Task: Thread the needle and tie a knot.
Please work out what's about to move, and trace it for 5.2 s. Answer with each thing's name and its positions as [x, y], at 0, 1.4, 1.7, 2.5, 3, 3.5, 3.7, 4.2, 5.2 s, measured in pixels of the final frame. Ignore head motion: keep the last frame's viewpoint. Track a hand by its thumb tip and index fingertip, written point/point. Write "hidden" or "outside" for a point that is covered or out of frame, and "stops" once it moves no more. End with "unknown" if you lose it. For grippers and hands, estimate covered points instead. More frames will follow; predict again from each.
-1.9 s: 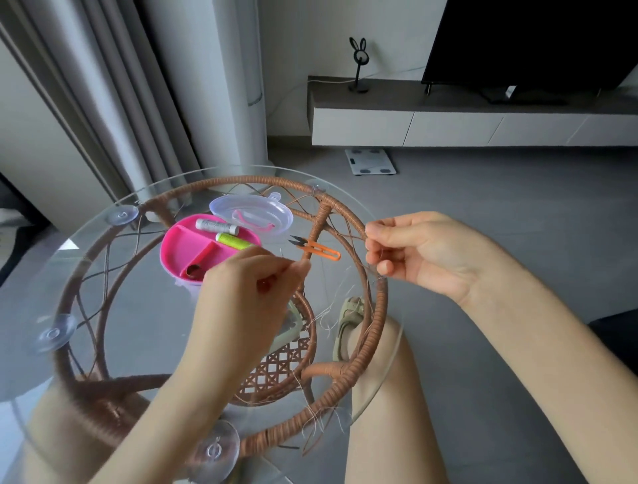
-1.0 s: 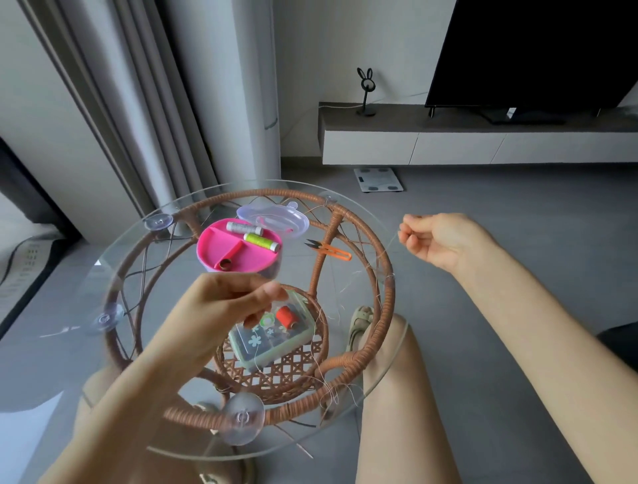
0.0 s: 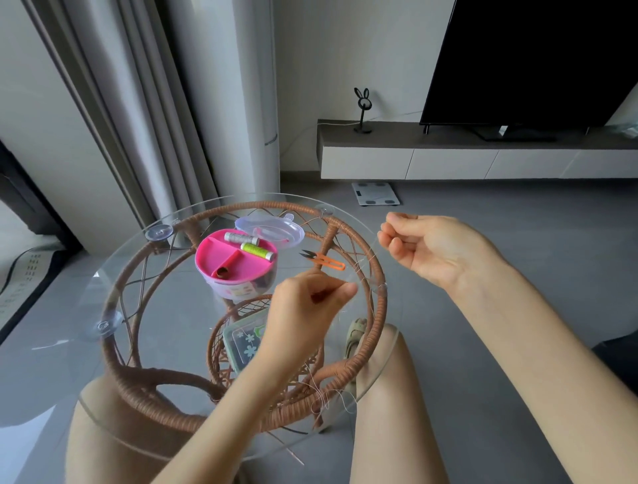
silver sewing needle: hidden hidden hidden hidden [240, 394] [246, 405] stops
length of white thread: [365, 289] [284, 348] [279, 343] [249, 338] [239, 360] stops
left hand: [355, 283]/[351, 296] [258, 301]/[253, 320] [243, 302]/[242, 298] [252, 322]/[250, 333] [257, 406]/[249, 360] [253, 412]/[261, 393] [256, 412]/[262, 395] [256, 409]/[262, 398] [257, 409]/[261, 400]
right hand: [381, 219]/[386, 222] [260, 305]/[259, 312] [261, 300]/[260, 302] [252, 323]/[250, 327] [251, 377]/[249, 385] [258, 379]/[261, 389] stops

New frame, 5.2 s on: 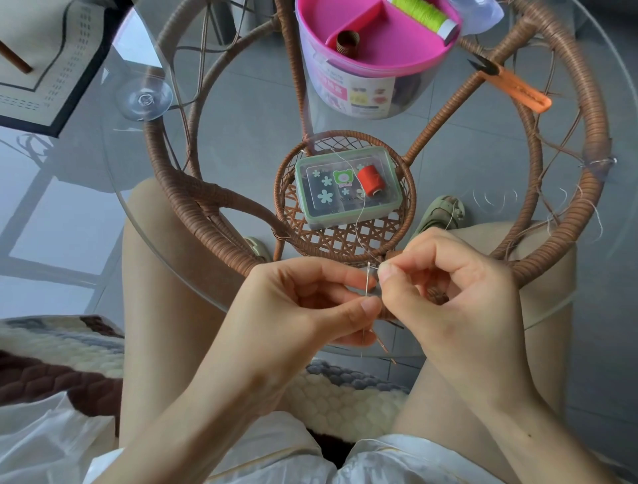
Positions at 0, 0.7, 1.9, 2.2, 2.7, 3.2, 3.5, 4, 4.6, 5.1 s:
silver sewing needle: [366, 299] [367, 300] [367, 299] [368, 300] [367, 299] [367, 300] [368, 300] [368, 299] [356, 286] [381, 264]
length of white thread: [359, 230] [359, 230] [359, 231] [358, 231] [358, 231] [358, 233] [358, 233] [358, 232] [357, 232] [369, 211]
left hand: [388, 318]/[385, 297] [390, 318]/[389, 297] [387, 318]/[388, 299] [387, 318]/[387, 299] [387, 316]/[388, 297] [388, 319]/[387, 298] [388, 320]/[388, 297] [389, 318]/[386, 297] [378, 297]/[368, 247] [402, 261]/[405, 239]
right hand: [382, 267]/[385, 283] [382, 267]/[385, 283] [382, 267]/[386, 282] [382, 267]/[385, 282] [384, 266]/[390, 283] [382, 267]/[389, 284] [380, 268]/[386, 282] [378, 263]/[378, 281] [391, 257]/[385, 276] [410, 271]/[411, 290]

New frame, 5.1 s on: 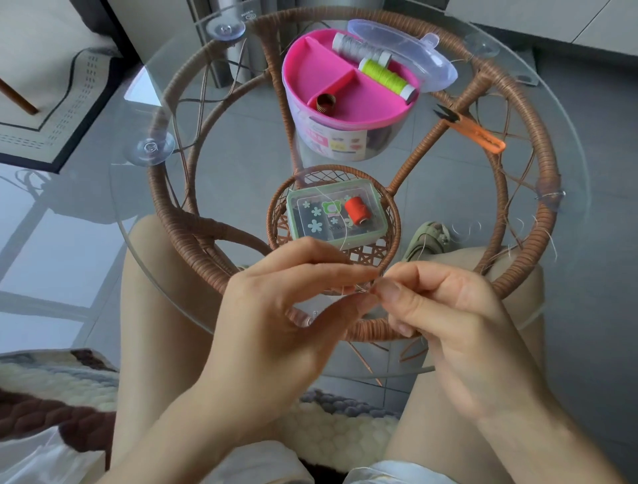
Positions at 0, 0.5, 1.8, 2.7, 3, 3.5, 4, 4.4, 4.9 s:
silver sewing needle: [357, 289] hidden hidden [380, 303] [386, 304] [395, 306] [405, 308] [388, 309] [371, 310]
length of white thread: [345, 245] [348, 238] [338, 243] [352, 260] [335, 239] [334, 237] [363, 280] [359, 278] [349, 268]
left hand: [375, 286]/[377, 268] [358, 260]/[359, 270] [351, 252]/[345, 292] [388, 304]/[379, 279] [390, 281]/[392, 284] [370, 255]/[365, 281] [338, 239]/[341, 272] [359, 307]/[363, 269] [383, 322]/[389, 308]
right hand: [381, 296]/[381, 312] [373, 294]/[366, 294] [342, 285]/[339, 276] [394, 287]/[379, 295] [382, 299]/[373, 301] [381, 280]/[371, 277] [396, 280]/[382, 282] [381, 284]/[380, 292] [376, 287]/[376, 291]

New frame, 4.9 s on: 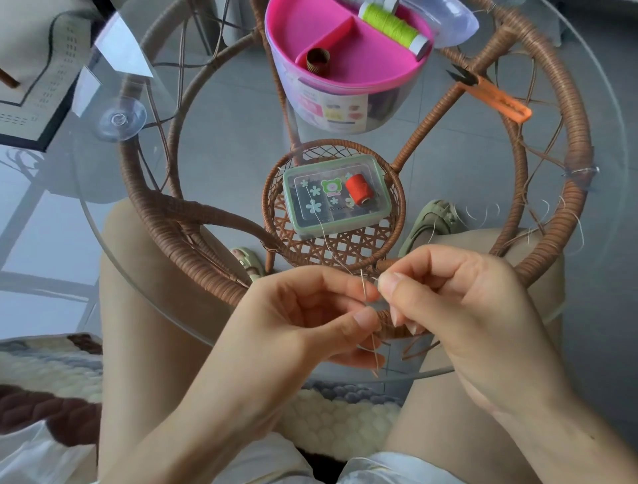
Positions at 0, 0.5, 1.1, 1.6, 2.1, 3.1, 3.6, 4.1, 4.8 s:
silver sewing needle: [369, 314] [367, 315] [367, 315] [367, 315] [367, 316] [369, 322] [369, 314] [388, 325] [423, 345]
length of white thread: [344, 265] [345, 268] [343, 266] [342, 266] [342, 267] [344, 271] [340, 263] [329, 272] [344, 257]
left hand: [383, 328]/[390, 311] [378, 314]/[388, 311] [379, 315]/[383, 315] [381, 314]/[382, 316] [379, 315]/[388, 313] [388, 315]/[384, 318] [380, 315]/[382, 308] [387, 269]/[386, 247] [330, 178]/[331, 204]
right hand: [374, 289]/[374, 293] [371, 276]/[368, 288] [368, 277]/[365, 290] [371, 275]/[369, 291] [369, 278]/[368, 294] [365, 280]/[362, 289] [370, 281]/[358, 280] [394, 271]/[360, 284] [411, 270]/[422, 311]

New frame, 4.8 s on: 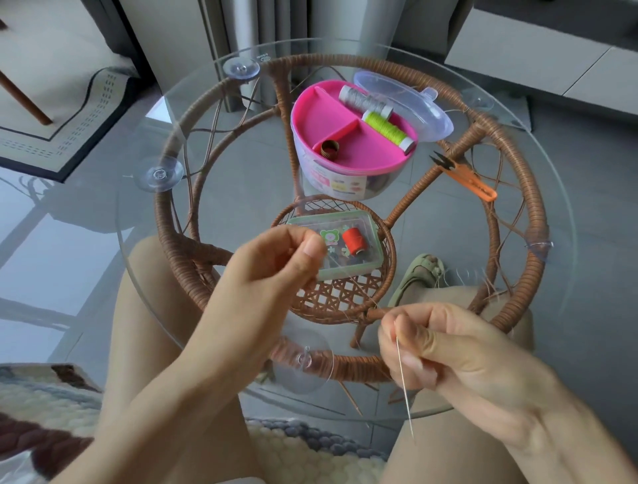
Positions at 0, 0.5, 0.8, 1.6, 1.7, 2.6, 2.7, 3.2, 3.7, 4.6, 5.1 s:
silver sewing needle: [404, 381] [484, 378] [453, 352] [282, 52] [276, 8] hidden hidden hidden hidden hidden hidden
length of white thread: [344, 304] [406, 283] outside [511, 362] [558, 357] hidden hidden hidden hidden hidden hidden
left hand: [336, 241]/[335, 260] [280, 192]/[285, 159] [511, 304]/[516, 201] [357, 52]/[425, 97] outside/[420, 62] unknown
right hand: [396, 319]/[404, 353] [445, 291]/[441, 314] [501, 316]/[469, 295] [498, 254]/[481, 287] [526, 247]/[504, 269] unknown

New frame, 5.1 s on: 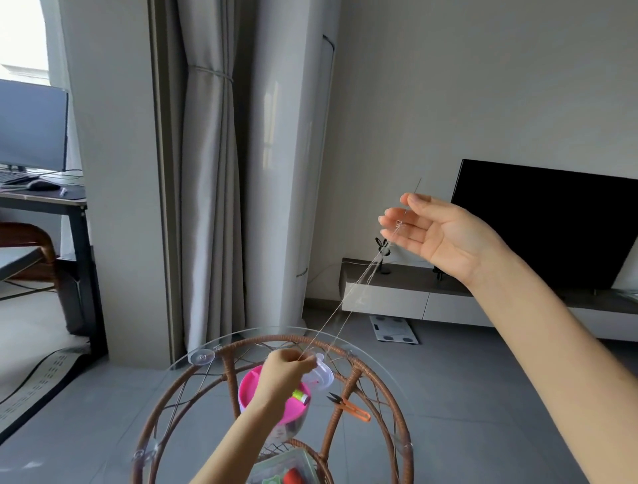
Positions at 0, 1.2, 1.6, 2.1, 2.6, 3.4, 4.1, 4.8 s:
silver sewing needle: [411, 202] [414, 277] [421, 282] [421, 280] [394, 252] [446, 296] hidden hidden
length of white thread: [359, 286] [317, 345] [320, 347] [364, 361] [357, 361] [350, 364] [205, 379] [239, 361]
left hand: [315, 356]/[317, 365] [158, 446]/[156, 455] [144, 444]/[142, 457] [88, 445]/[93, 457] [319, 369]/[321, 349] [152, 386]/[163, 396] [176, 364]/[182, 386] [144, 393]/[152, 410]
right hand: [403, 199]/[399, 201] [413, 278]/[405, 274] [422, 280]/[418, 278] [421, 283]/[412, 285] [390, 257]/[385, 259] [455, 302]/[439, 302] [214, 433]/[227, 379] [303, 344]/[287, 355]

